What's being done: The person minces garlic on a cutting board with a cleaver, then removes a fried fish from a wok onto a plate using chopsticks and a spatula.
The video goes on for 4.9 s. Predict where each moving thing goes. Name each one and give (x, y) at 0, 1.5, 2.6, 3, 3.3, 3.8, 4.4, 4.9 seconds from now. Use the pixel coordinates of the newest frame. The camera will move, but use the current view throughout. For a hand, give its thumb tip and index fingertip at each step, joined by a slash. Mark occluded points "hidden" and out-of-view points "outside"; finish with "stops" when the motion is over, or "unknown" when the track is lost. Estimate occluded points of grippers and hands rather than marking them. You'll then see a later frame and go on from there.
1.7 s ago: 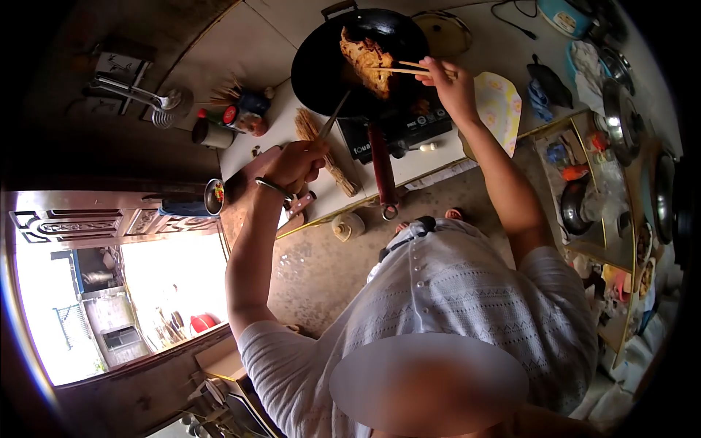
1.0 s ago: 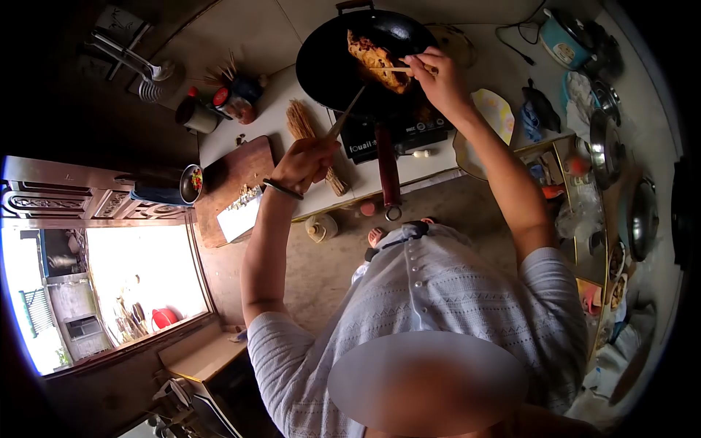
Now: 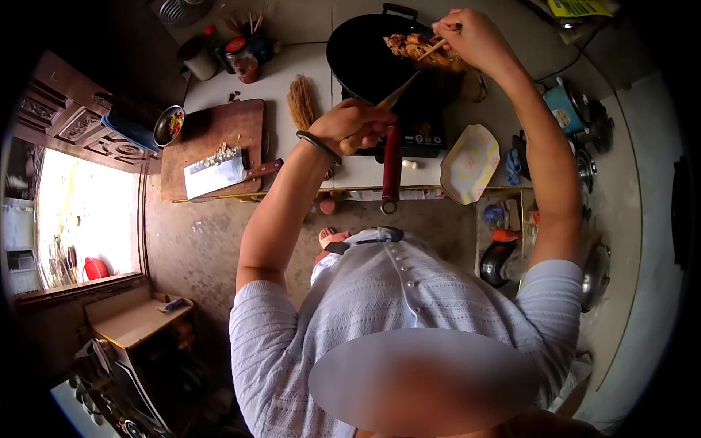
fried fish: (424, 51) (451, 57) (450, 59) (450, 61) (451, 62) (452, 64) stops
pair of wooden chopsticks: (437, 45) (459, 39) (460, 40) (461, 40) (462, 42) stops
metal spatula with wooden handle: (394, 96) (421, 105) (420, 108) (420, 110) (421, 111) (421, 114) stops
left hand: (391, 113)/(391, 125) (415, 119)/(422, 128) (415, 122)/(421, 132) (416, 123)/(422, 133) (417, 125)/(422, 133) (418, 128)/(422, 136) stops
right hand: (435, 26)/(442, 31) (462, 10)/(465, 21) (460, 11)/(464, 21) (463, 12)/(467, 23) (465, 14)/(468, 24) (465, 16)/(469, 26) (463, 18)/(466, 28) (464, 23)/(464, 31)

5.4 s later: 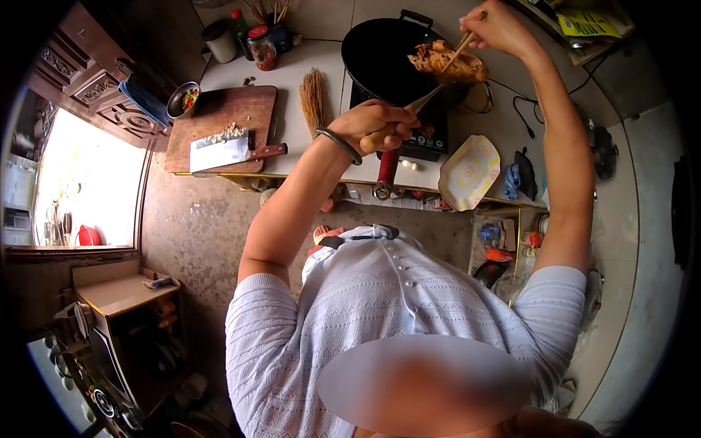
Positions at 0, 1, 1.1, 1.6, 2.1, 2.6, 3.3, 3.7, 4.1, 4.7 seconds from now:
fried fish: (448, 62) (446, 65) (446, 65) (445, 68) (525, 108) (523, 175) (500, 161) (497, 166) stops
pair of wooden chopsticks: (463, 47) (463, 49) (463, 49) (468, 60) (548, 153) (531, 198) (521, 185) (515, 179) (511, 173) (521, 178)
metal spatula with wooden handle: (416, 105) (416, 107) (416, 107) (415, 110) (482, 143) (494, 198) (465, 191) (457, 190) (464, 177) (472, 181)
left hand: (413, 114)/(417, 126) (411, 116)/(415, 128) (411, 116)/(415, 128) (412, 122)/(415, 132) (471, 162)/(465, 166) (489, 208)/(480, 214) (459, 197)/(453, 203) (446, 207)/(436, 212) (450, 199)/(445, 195) (456, 210)/(456, 201)

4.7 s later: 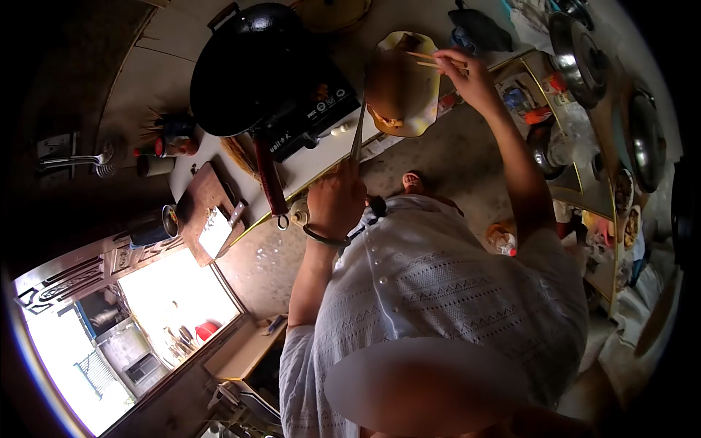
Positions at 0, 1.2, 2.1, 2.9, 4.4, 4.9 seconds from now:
pair of wooden chopsticks: (435, 61) (417, 124) (414, 46) (442, 60) hidden hidden
metal spatula with wooden handle: (358, 134) (369, 134) (362, 141) (366, 127) (311, 81) (362, 39)
round yellow pot lid: (333, 11) (333, 11) (333, 11) (333, 11) (329, 4) outside
left hand: (358, 183)/(354, 171) (368, 180)/(362, 172) (359, 192)/(357, 182) (364, 185)/(362, 175) (371, 161)/(352, 141) (434, 100)/(407, 89)
right hand: (441, 60)/(437, 56) (428, 130)/(429, 127) (411, 40)/(413, 39) (457, 49)/(449, 50) outside outside

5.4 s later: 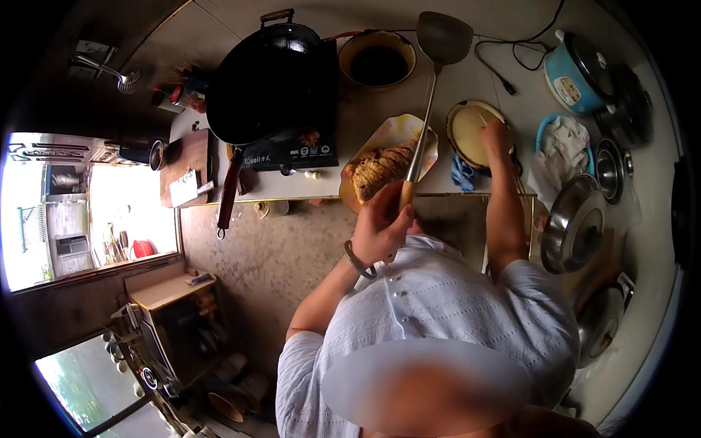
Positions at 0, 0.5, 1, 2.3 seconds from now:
metal spatula with wooden handle: (424, 131) (401, 108) (387, 106) (288, 117)
left hand: (411, 207)/(408, 187) (409, 172)/(399, 150) (361, 182)/(375, 175) (249, 202)/(256, 197)
right hand: (484, 123)/(490, 127) (412, 174)/(412, 184) (391, 172)/(394, 180) (328, 135)/(323, 113)

